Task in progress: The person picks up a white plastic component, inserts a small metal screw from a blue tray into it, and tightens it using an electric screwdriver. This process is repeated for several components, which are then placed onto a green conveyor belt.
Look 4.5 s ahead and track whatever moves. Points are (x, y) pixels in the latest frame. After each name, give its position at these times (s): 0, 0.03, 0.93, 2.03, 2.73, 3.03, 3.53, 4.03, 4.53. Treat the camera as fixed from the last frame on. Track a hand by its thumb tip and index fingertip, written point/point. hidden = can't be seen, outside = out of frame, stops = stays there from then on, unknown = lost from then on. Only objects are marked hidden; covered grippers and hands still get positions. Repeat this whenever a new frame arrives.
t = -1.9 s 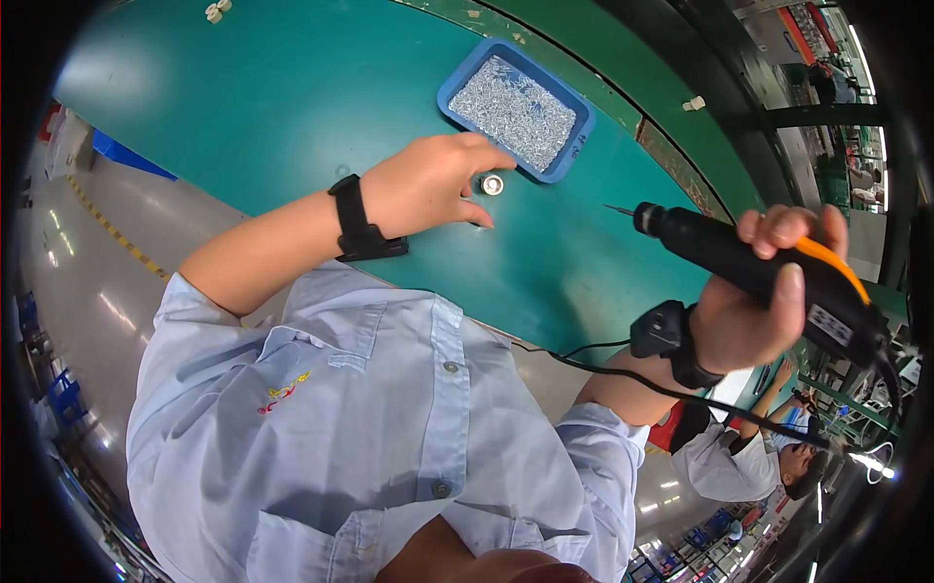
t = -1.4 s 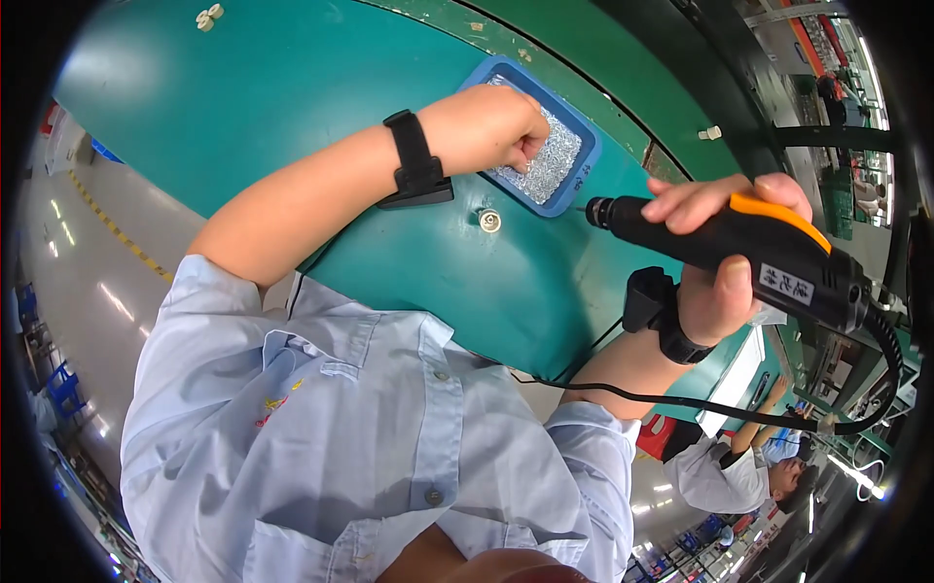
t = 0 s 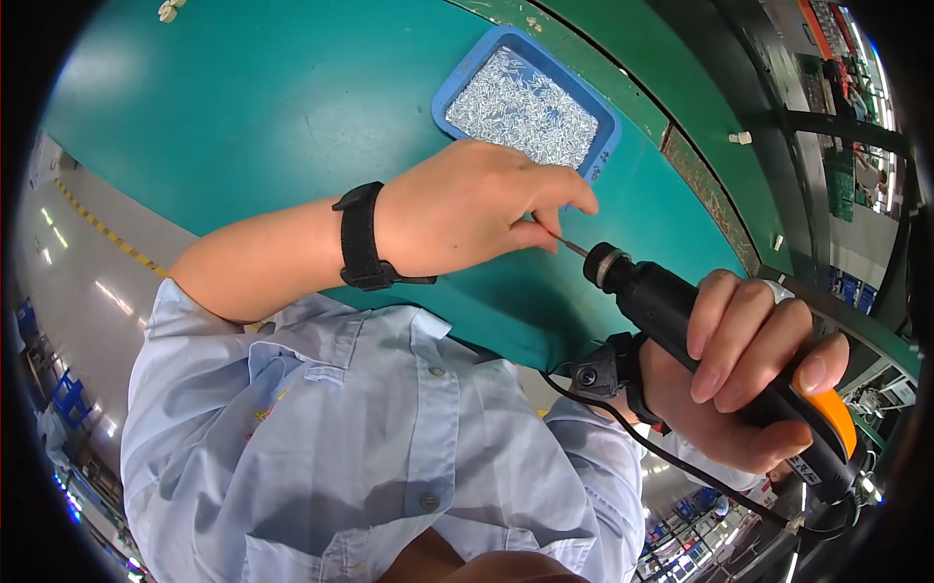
black and orange electric screwdriver: (722, 353) (722, 353) (685, 302) (639, 265) (700, 333) (732, 322) (754, 350) (739, 358) (709, 382)
white cylindrical plastic component: hidden hidden (506, 210) (502, 215) (494, 217) (486, 213) stops
left hand: (544, 243)/(589, 209) (544, 243)/(588, 209) (501, 232)/(516, 207) (499, 233)/(509, 213) (488, 232)/(509, 210) (495, 143)/(514, 121) (523, 111)/(524, 101) (519, 152)/(523, 135) (511, 264)/(511, 243)
right hand: (787, 471)/(819, 382) (786, 471)/(818, 383) (768, 387)/(766, 285) (692, 301)/(681, 209) (773, 439)/(792, 316) (807, 414)/(827, 317) (801, 424)/(819, 326) (801, 434)/(825, 348) (769, 491)/(795, 409)

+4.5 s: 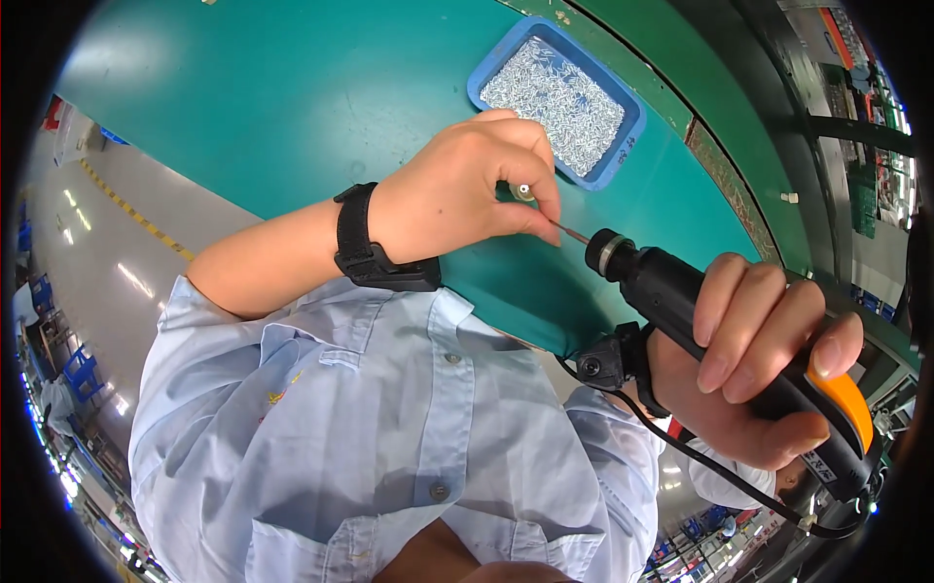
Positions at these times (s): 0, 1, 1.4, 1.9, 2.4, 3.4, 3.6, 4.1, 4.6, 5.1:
black and orange electric screwdriver: (737, 338) (715, 255) (689, 241) (686, 223) (787, 324) (780, 238) (781, 239) (775, 295) (761, 300) (769, 256)
white cylindrical plastic component: (522, 189) (542, 199) (543, 204) (544, 200) outside outside stops
white cylindrical plastic component: hidden hidden hidden hidden hidden outside outside (506, 199) (513, 190) (513, 190)
left hand: (542, 239)/(542, 215) (530, 217)/(551, 192) (529, 216)/(548, 194) (531, 220)/(548, 201) outside outside outside (499, 218)/(522, 200) (504, 186)/(532, 159) (562, 130)/(560, 117)
right hand: (802, 466)/(828, 361) (777, 278)/(745, 182) (736, 243)/(704, 171) (706, 221)/(701, 161) (825, 385)/(825, 288) (804, 261)/(783, 221) (806, 257)/(784, 218) (828, 357)/(824, 260) (840, 351)/(838, 269) (823, 247)/(804, 180)

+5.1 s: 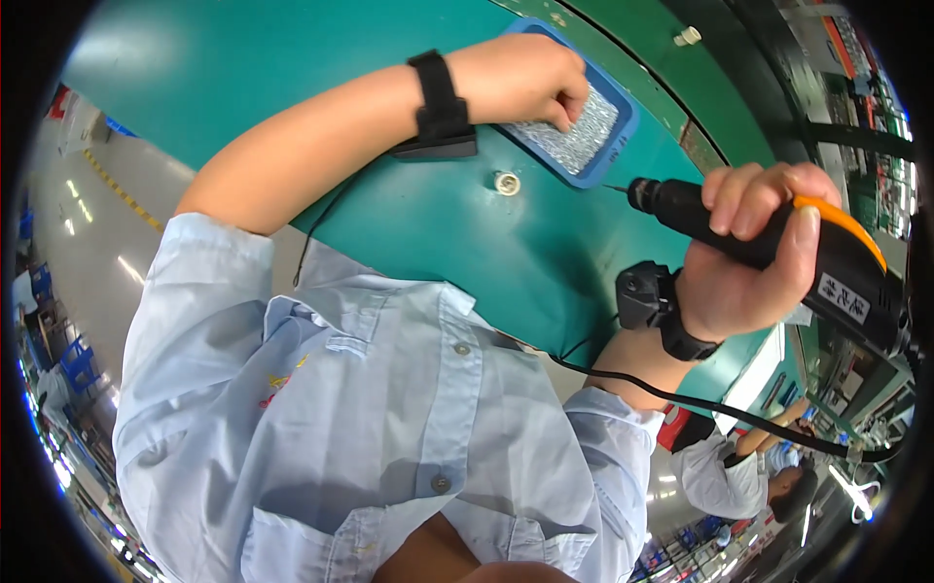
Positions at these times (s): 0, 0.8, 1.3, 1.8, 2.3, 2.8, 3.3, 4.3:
black and orange electric screwdriver: (759, 236) (765, 235) (773, 221) (762, 269) (730, 287) (725, 255) (683, 214) (734, 267)
white cylindrical plastic component: (506, 184) (506, 184) (506, 184) (506, 184) (506, 184) (506, 184) (528, 184) (515, 182)
left hand: (561, 127)/(559, 115) (551, 103)/(555, 98) (577, 110)/(577, 108) (559, 164)/(560, 147) (547, 222)/(537, 201) (523, 203)/(536, 175) (528, 206)/(536, 185) (528, 199)/(541, 175)
right hand: (812, 225)/(791, 162) (810, 219)/(793, 160) (799, 194)/(779, 152) (838, 312)/(832, 231) (818, 382)/(822, 280) (807, 329)/(786, 222) (746, 251)/(708, 156) (830, 348)/(826, 247)

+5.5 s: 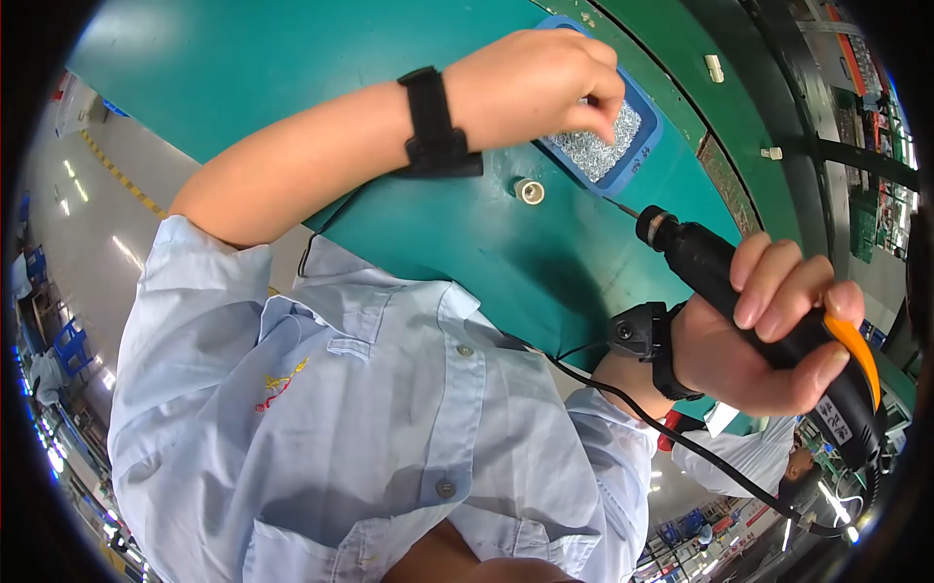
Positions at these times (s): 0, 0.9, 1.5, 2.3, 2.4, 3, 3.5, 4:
black and orange electric screwdriver: (766, 306) (749, 314) (723, 274) (718, 250) (719, 250) (709, 409) (687, 479) (735, 411)
white cylindrical plastic component: (530, 191) (530, 191) (550, 203) (554, 203) (555, 202) (549, 202) (552, 178) (555, 177)
left hand: (600, 134)/(598, 117) (547, 202)/(561, 175) (537, 217)/(559, 199) (544, 218)/(559, 199) (544, 215)/(562, 198) (541, 211)/(563, 200) (562, 176)/(583, 172) (550, 205)/(588, 170)
right hand: (836, 386)/(844, 295) (820, 395)/(822, 295) (768, 298)/(747, 208) (742, 232)/(725, 171) (749, 229)/(729, 163) (734, 515)/(782, 462) (746, 572)/outside (725, 521)/(771, 496)

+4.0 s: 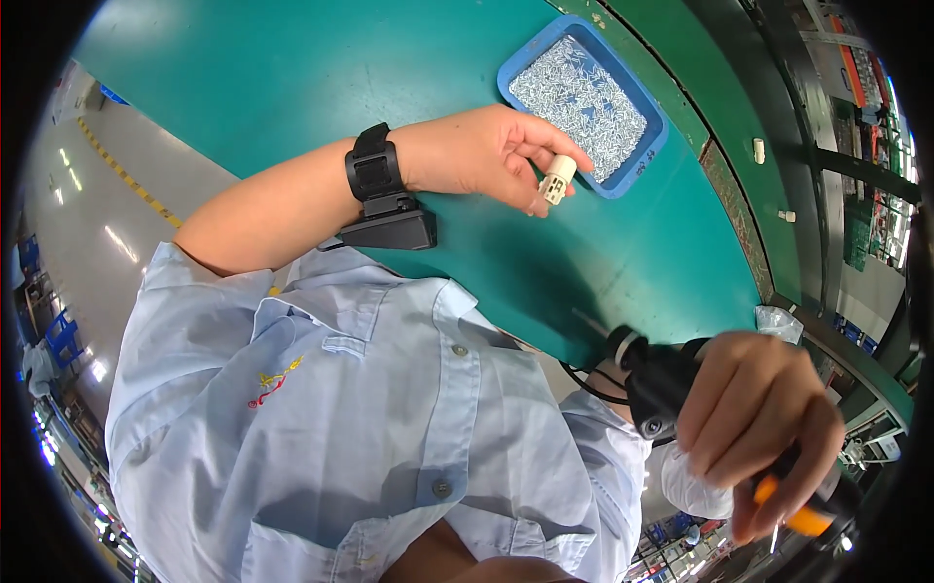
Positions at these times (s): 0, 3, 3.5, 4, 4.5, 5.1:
black and orange electric screwdriver: (730, 423) hidden hidden (759, 265) (762, 272) (770, 284)
white cylindrical plastic component: (556, 179) (552, 181) (550, 185) (550, 184) (535, 202) outside
left hand: (549, 207)/(588, 173) (548, 192)/(576, 180) (552, 197)/(570, 188) (553, 197)/(572, 188) (545, 190)/(562, 184) outside

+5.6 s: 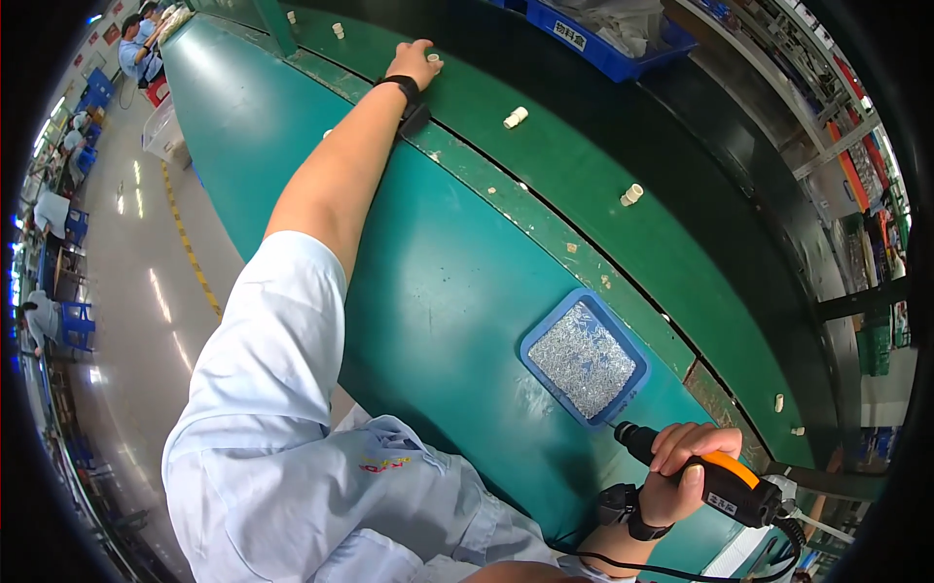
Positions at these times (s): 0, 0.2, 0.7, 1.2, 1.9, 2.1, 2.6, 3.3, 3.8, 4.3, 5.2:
black and orange electric screwdriver: (700, 469) (700, 472) (697, 489) (692, 521) (683, 514) (665, 525) (644, 525) (633, 499) (622, 487) (651, 511) (682, 507)
white cylindrical plastic component: (433, 58) (434, 64) (541, 421) (544, 424) stops
left hand: (434, 56)/(427, 46) (443, 69)/(443, 62) (533, 429)/(552, 415) (556, 399)/(567, 386) (576, 412)/(578, 402) (563, 438)/(568, 428) (554, 449)/(560, 438) (541, 436)/(556, 422) (545, 438)/(557, 426) (547, 432)/(567, 420) (598, 357)/(598, 347)
right hand: (695, 468)/(701, 445) (693, 472)/(700, 448) (709, 498)/(721, 462) (712, 518)/(720, 481) (724, 530)/(733, 484) (705, 568)/(715, 526) (682, 572)/(691, 528) (657, 516)/(664, 468) (632, 491)/(645, 451) (680, 546)/(698, 494) (719, 530)/(724, 483)

